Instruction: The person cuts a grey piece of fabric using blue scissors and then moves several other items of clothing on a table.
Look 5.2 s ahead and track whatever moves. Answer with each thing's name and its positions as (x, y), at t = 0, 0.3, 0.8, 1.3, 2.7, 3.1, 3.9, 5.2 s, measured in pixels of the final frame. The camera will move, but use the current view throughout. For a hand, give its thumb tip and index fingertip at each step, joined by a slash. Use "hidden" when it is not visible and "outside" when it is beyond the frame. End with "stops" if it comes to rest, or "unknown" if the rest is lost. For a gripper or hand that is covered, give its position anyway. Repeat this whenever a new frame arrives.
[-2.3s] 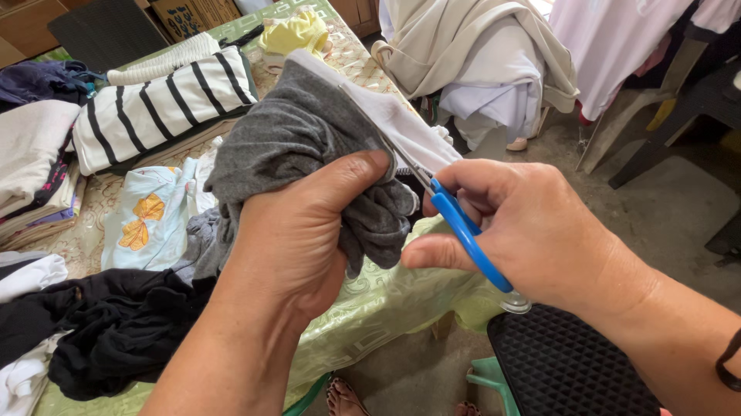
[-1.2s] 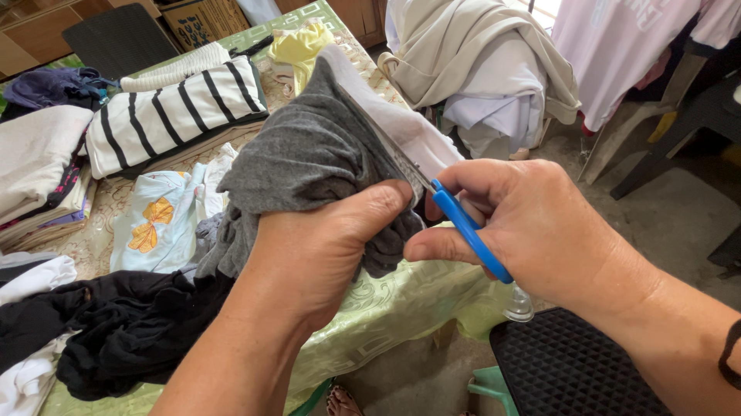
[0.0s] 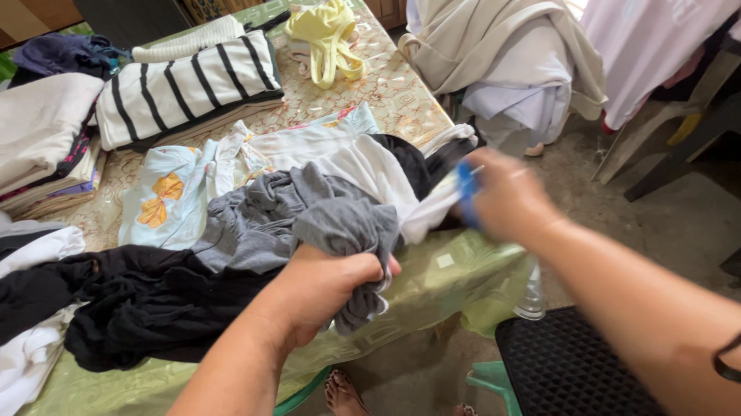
blue-handled scissors: (465, 185) (597, 150) (460, 233) (559, 117) (534, 126) (521, 202) (477, 234) (490, 237)
grey fabric with white band: (353, 233) (368, 225) (381, 246) (445, 199) (443, 193) (399, 197) (369, 200) (349, 161)
left hand: (382, 267)/(392, 264) (330, 237)/(326, 236) (348, 221)/(378, 208) (429, 232)/(459, 245) (374, 149)/(482, 188) (391, 165)/(404, 163) (365, 175)/(383, 164) (401, 198)/(410, 180)
right hand: (456, 200)/(461, 162) (559, 158)/(579, 140) (441, 192)/(428, 208) (524, 115)/(465, 124) (536, 107)/(428, 135) (491, 231)/(456, 199) (463, 296)/(455, 242) (483, 300)/(479, 260)

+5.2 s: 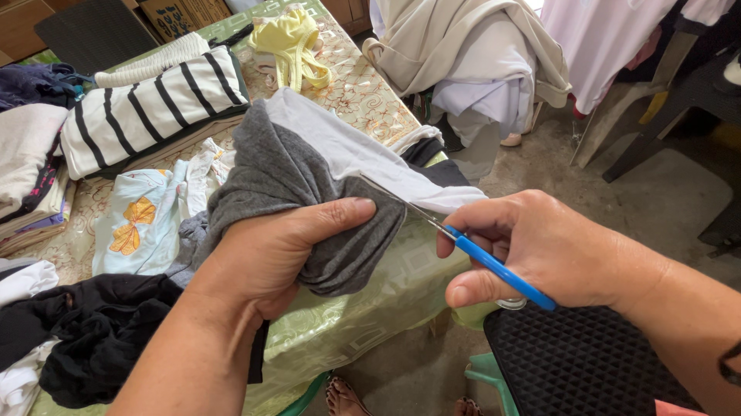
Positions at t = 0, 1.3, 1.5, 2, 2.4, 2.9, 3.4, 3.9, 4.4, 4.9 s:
blue-handled scissors: (457, 238) (461, 231) (463, 228) (451, 221) (447, 217) (444, 210) (437, 203) (437, 197) (442, 203) (438, 221)
grey fabric with white band: (307, 176) (300, 166) (299, 163) (296, 163) (299, 161) (307, 169) (311, 174) (317, 183) (380, 231) (394, 253)
left hand: (361, 209)/(372, 189) (368, 196)/(376, 183) (366, 197)/(372, 181) (363, 191)/(364, 160) (374, 199)/(381, 181) (387, 199)/(400, 183) (397, 208)/(404, 195) (396, 218)/(405, 201) (353, 195)/(377, 189) (365, 188)/(387, 183)
right hand: (453, 302)/(450, 262) (447, 295)/(457, 251) (449, 293)/(464, 246) (435, 288)/(441, 238) (430, 286)/(438, 233) (429, 277)/(428, 230) (425, 272)/(425, 225) (424, 262)/(428, 220) (427, 239)/(436, 224) (448, 230)/(438, 207)

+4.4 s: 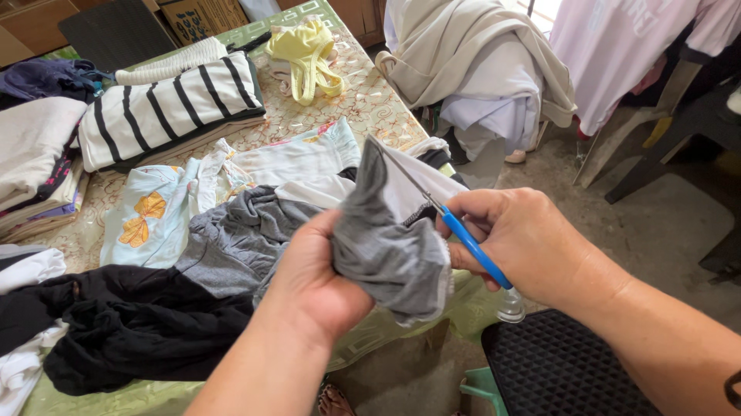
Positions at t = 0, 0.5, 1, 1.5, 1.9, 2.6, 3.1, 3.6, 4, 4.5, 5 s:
blue-handled scissors: (447, 216) (441, 233) (478, 165) (421, 130) (474, 57) (449, 158) (419, 259) (427, 240) (412, 224) (422, 201) (409, 164)
grey fabric with white band: (384, 240) (397, 262) (321, 231) (324, 254) (371, 214) (350, 214) (308, 177) (296, 178) (306, 179) (345, 226) (384, 233)
left hand: (360, 204)/(383, 199) (372, 197)/(394, 194) (280, 173)/(323, 170) (301, 196)/(316, 207) (384, 227)/(403, 228) (322, 161)/(349, 159) (298, 146)/(309, 142) (277, 139)/(290, 134) (292, 141)/(309, 137) (312, 176)/(344, 181) (354, 214)/(412, 228)
right hand: (431, 250)/(440, 236) (451, 242)/(442, 219) (451, 205)/(438, 180) (389, 151)/(396, 121) (416, 94)/(441, 57) (419, 175)/(426, 154) (400, 295)/(406, 289) (418, 301)/(406, 269) (396, 267)/(392, 243) (407, 239)/(399, 226) (381, 201)/(403, 119)

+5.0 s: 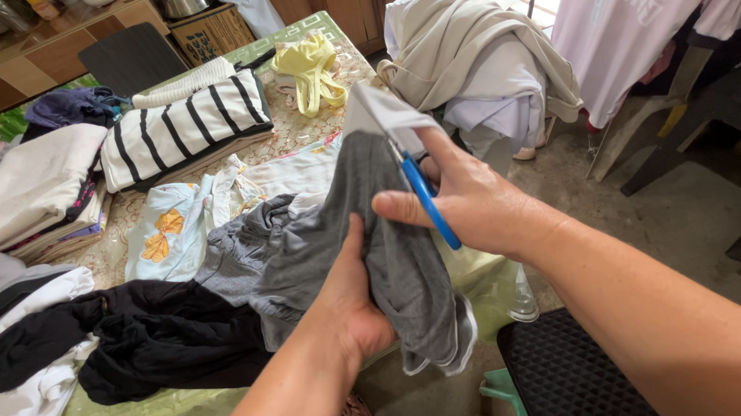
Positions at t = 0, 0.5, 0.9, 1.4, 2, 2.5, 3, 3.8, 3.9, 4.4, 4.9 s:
blue-handled scissors: (409, 169) (436, 131) (447, 104) (458, 189) (455, 245) (457, 242) (464, 242) (452, 229) (451, 226) (440, 214) (438, 212)
grey fabric with white band: (388, 237) (382, 180) (380, 164) (380, 200) (342, 184) (333, 187) (329, 180) (334, 181) (333, 179) (330, 183) (333, 174)
left hand: (359, 220)/(417, 231) (372, 213)/(375, 251) (320, 159)/(378, 151) (352, 168)/(381, 168) (368, 189)/(384, 181) (381, 214)/(389, 195) (376, 198)/(383, 178) (391, 204)/(405, 204) (389, 206)/(405, 205) (391, 215)/(411, 216) (358, 177)/(371, 166)
right hand: (381, 207)/(403, 125) (421, 135)/(408, 152) (464, 94)/(388, 136) (453, 214)/(426, 204) (433, 291)/(432, 245) (439, 291)/(446, 259) (441, 291)/(456, 257) (427, 279)/(444, 245) (427, 276)/(445, 249) (422, 266)/(432, 239) (420, 264)/(431, 233)

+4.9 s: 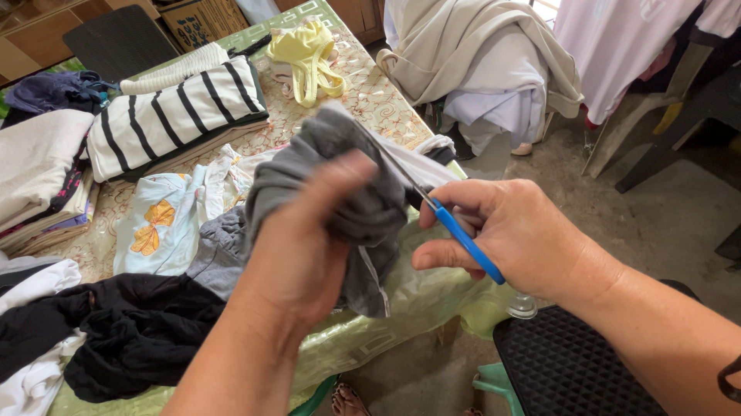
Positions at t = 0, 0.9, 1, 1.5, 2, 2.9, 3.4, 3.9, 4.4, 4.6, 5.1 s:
blue-handled scissors: (437, 208) (431, 224) (431, 224) (430, 214) (430, 213) (433, 233) (418, 218) (416, 200) (425, 196) (423, 192) (421, 187)
grey fabric with white band: (330, 168) (307, 158) (305, 158) (313, 158) (312, 162) (338, 204) (315, 158) (322, 150) (318, 144) (317, 143) (319, 154)
left hand: (357, 172)/(369, 160) (358, 180)/(362, 158) (360, 182)/(365, 160) (381, 192)/(393, 183) (383, 193)/(400, 189) (332, 153)/(342, 147) (343, 164)/(356, 152) (361, 155)/(380, 150) (365, 159)/(378, 145) (370, 164)/(383, 155) (376, 182)/(390, 174)
right hand: (418, 262)/(429, 229) (411, 281)/(422, 233) (409, 280)/(424, 236) (408, 270)/(420, 240) (410, 271)/(421, 239) (406, 295)/(415, 204) (395, 282)/(417, 226) (387, 258)/(413, 215) (397, 249)/(422, 223) (396, 245)/(420, 217) (392, 241)/(418, 217)

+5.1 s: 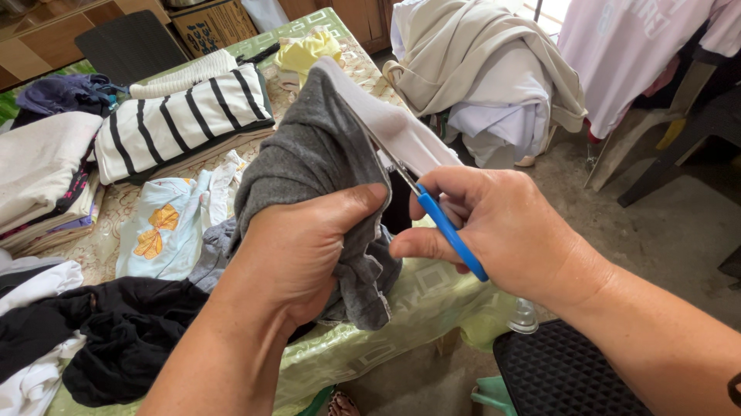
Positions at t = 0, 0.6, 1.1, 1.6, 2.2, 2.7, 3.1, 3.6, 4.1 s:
blue-handled scissors: (423, 196) (426, 189) (435, 241) (418, 222) (411, 233) (405, 234) (392, 226) (398, 214) (407, 211)
grey fabric with white band: (322, 162) (329, 166) (337, 206) (325, 206) (332, 222) (314, 193) (302, 168) (300, 159) (317, 162)
left hand: (378, 190)/(393, 182) (369, 192)/(380, 159) (294, 130)/(305, 122) (335, 173)/(339, 154) (318, 167)/(343, 180) (317, 159)/(326, 169) (339, 172)/(351, 183) (351, 159)/(370, 169) (354, 169)/(375, 172)
right hand: (393, 249)/(419, 225) (397, 239)/(420, 220) (415, 294)/(436, 257) (402, 280)/(417, 250) (382, 288)/(418, 239) (377, 280)/(407, 265) (361, 273)/(389, 250) (364, 257)/(393, 251) (372, 257)/(396, 242)

